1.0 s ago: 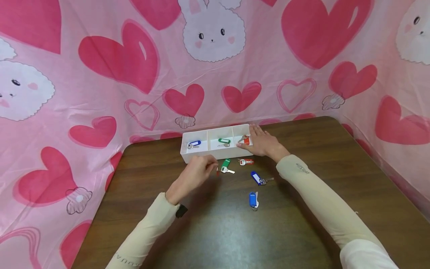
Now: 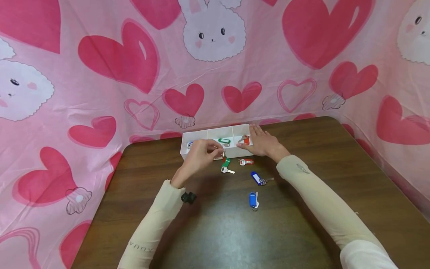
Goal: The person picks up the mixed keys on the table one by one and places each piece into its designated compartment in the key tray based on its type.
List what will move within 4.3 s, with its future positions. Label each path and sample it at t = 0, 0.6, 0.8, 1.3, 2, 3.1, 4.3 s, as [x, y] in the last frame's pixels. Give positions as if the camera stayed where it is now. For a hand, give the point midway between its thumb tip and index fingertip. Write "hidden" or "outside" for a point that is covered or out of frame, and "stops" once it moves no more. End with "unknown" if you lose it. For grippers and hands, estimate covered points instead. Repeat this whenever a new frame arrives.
key with red tag: [224, 156] [226, 149] [227, 147] [227, 142] [229, 135] [234, 130] [237, 127]
left hand: [223, 151] [225, 143] [226, 140] [226, 136] [227, 128] [234, 122] [237, 119]

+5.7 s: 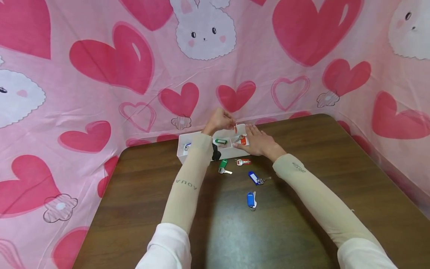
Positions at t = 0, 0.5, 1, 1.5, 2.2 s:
key with red tag: [235, 129] [238, 144] stops
left hand: [235, 122] [236, 123] [231, 126] [226, 132] [210, 138]

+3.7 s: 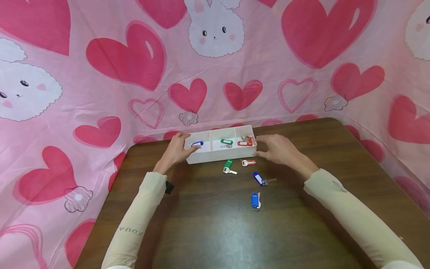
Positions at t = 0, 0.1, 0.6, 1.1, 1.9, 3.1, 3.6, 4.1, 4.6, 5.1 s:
right hand: [256, 148] [256, 149] [256, 155] [256, 165] [259, 184] [257, 208] stops

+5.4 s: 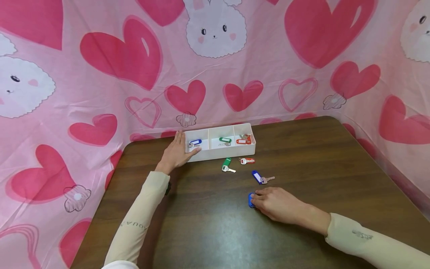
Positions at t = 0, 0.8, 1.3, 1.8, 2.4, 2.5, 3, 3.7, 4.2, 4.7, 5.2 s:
key with blue tag: [251, 200] [249, 199] [247, 199] [245, 197] [239, 189] [239, 186] [237, 179] [233, 167] [230, 161] [225, 153] [222, 149]
right hand: [254, 207] [255, 204] [252, 200] [248, 198] [241, 187] [241, 186] [238, 177] [234, 164] [232, 156] [227, 148] [222, 142]

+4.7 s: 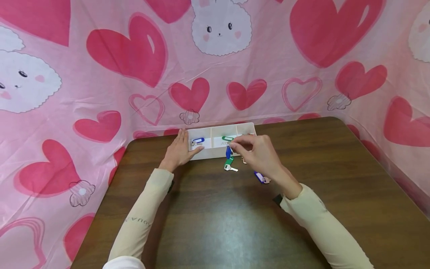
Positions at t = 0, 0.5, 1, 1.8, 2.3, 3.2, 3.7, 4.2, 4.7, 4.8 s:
key with blue tag: [228, 152] [225, 147] [218, 142] [213, 134] [213, 131] [207, 129] [204, 128] [202, 129] stops
right hand: [231, 146] [225, 140] [218, 135] [211, 128] [211, 124] [206, 122] [204, 120] [200, 122] stops

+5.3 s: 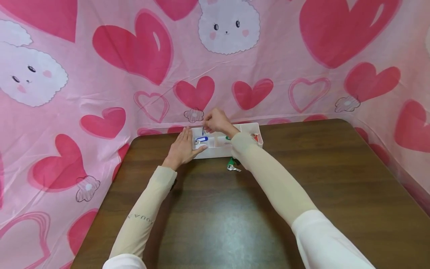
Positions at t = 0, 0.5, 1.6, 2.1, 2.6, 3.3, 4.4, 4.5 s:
key with blue tag: [203, 132] [203, 134] [201, 144] stops
right hand: [202, 124] [202, 125] [205, 124] [210, 130] [213, 134] [225, 146] [251, 168] [253, 170]

